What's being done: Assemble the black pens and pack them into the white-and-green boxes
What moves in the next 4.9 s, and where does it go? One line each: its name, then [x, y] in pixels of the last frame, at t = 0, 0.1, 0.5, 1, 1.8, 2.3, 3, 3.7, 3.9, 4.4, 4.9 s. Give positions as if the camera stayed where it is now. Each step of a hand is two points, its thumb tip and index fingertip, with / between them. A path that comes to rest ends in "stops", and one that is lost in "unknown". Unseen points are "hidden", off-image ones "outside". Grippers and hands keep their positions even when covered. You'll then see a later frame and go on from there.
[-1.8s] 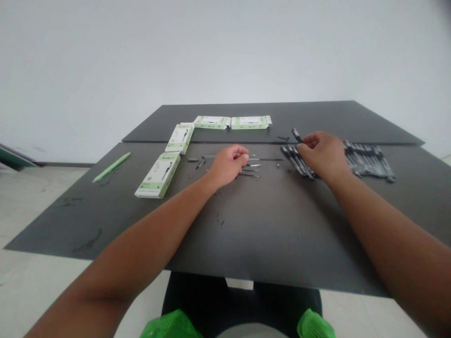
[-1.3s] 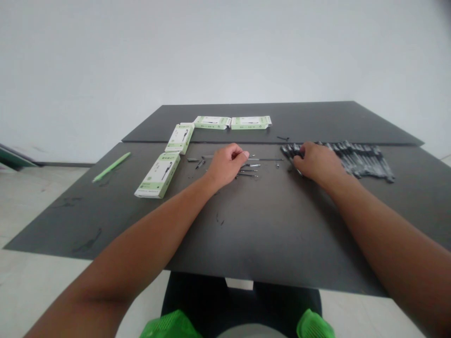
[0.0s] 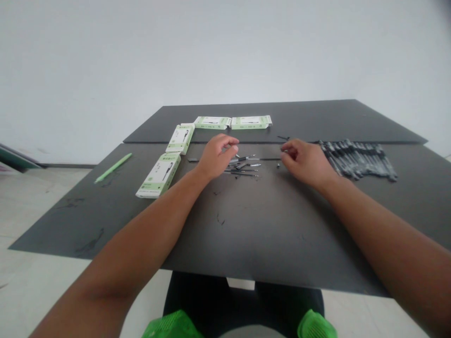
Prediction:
clear pen barrel with black grip: hidden hidden hidden [234, 162] [235, 165] [236, 157] [260, 164] [274, 164] [274, 164] [272, 167] [272, 167]
left hand: [235, 147]/[239, 145] [233, 150]/[237, 148] [231, 158]/[236, 156] [232, 161]/[235, 162] [233, 166]/[235, 168] [237, 161]/[238, 161] [264, 172]/[260, 169] [247, 176]/[250, 177] [248, 177]/[249, 179] [247, 176]/[245, 179] [248, 176]/[244, 178]
right hand: [282, 155]/[280, 151] [277, 159]/[274, 156] [273, 165]/[270, 163] [273, 165]/[271, 165] [272, 165]/[270, 166] [270, 166]/[269, 168] [261, 161]/[269, 170] [266, 156]/[276, 162] [264, 157]/[275, 163] [263, 161]/[274, 165] [262, 161]/[273, 165]

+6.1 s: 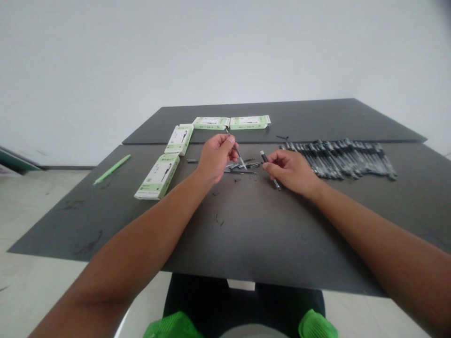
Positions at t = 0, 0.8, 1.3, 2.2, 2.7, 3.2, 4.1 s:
thin ink refill: [236, 149] [239, 148] [240, 148] [248, 154] [254, 157] [258, 161] hidden
left hand: [237, 137]/[234, 144] [233, 134]/[232, 141] [233, 136]/[233, 141] [246, 141]/[242, 149] [251, 145]/[246, 153] [255, 150]/[250, 156] [247, 160]/[251, 157]
right hand: [261, 165]/[268, 168] [262, 173]/[264, 176] [261, 174]/[264, 176] [261, 173]/[265, 176] [260, 172]/[265, 175] [261, 172]/[264, 175] [266, 160]/[273, 166]

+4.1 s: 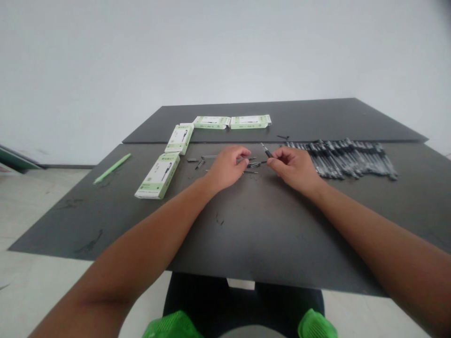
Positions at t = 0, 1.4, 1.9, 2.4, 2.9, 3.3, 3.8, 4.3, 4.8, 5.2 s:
clear pen barrel with black grip: [276, 163] [276, 164] [276, 164] [280, 161] [282, 157] [283, 155] [281, 159] [276, 162] [271, 169] [271, 170]
small silver pen tip: hidden hidden hidden [237, 156] [237, 156] [239, 154] [243, 151] [247, 147] [251, 152] [254, 153]
left hand: [247, 160]/[251, 157] [252, 166]/[249, 169] [242, 156]/[246, 160] [218, 139]/[225, 140] [234, 156]/[242, 152] [235, 157]/[238, 161] [237, 148]/[243, 148] [250, 150]/[249, 150] [252, 149]/[251, 151] [257, 151]/[253, 155]
right hand: [267, 160]/[273, 166] [267, 161]/[273, 166] [267, 160]/[274, 165] [271, 157]/[276, 163] [274, 154]/[280, 160] [276, 152]/[280, 158] [272, 155]/[277, 161] [268, 160]/[273, 165] [264, 168]/[266, 173] [264, 169]/[266, 174]

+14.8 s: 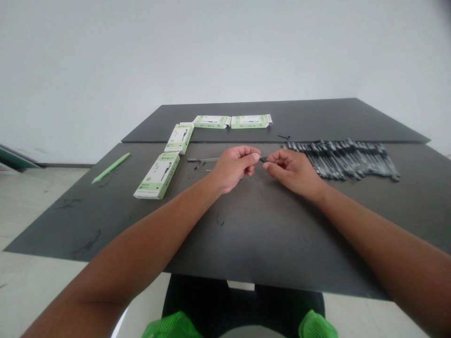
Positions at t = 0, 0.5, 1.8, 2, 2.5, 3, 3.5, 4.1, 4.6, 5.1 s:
clear pen cap with black clip: hidden hidden hidden hidden hidden [247, 144] [250, 150] [254, 155] [259, 152] [265, 145]
left hand: [263, 156]/[260, 155] [264, 156]/[260, 156] [263, 151]/[258, 156] [251, 151]/[253, 149] [252, 168]/[253, 171] [247, 149]/[249, 144] [252, 144]/[246, 147] [257, 149]/[251, 151] [254, 152]/[256, 144] [259, 167]/[260, 135]
right hand: [261, 166]/[268, 167] [264, 162]/[270, 175] [263, 163]/[269, 168] [267, 157]/[273, 162] [268, 158]/[272, 161] [264, 160]/[271, 166] [263, 165]/[269, 171] [262, 166]/[265, 169] [266, 165]/[267, 156] [274, 162]/[274, 148]

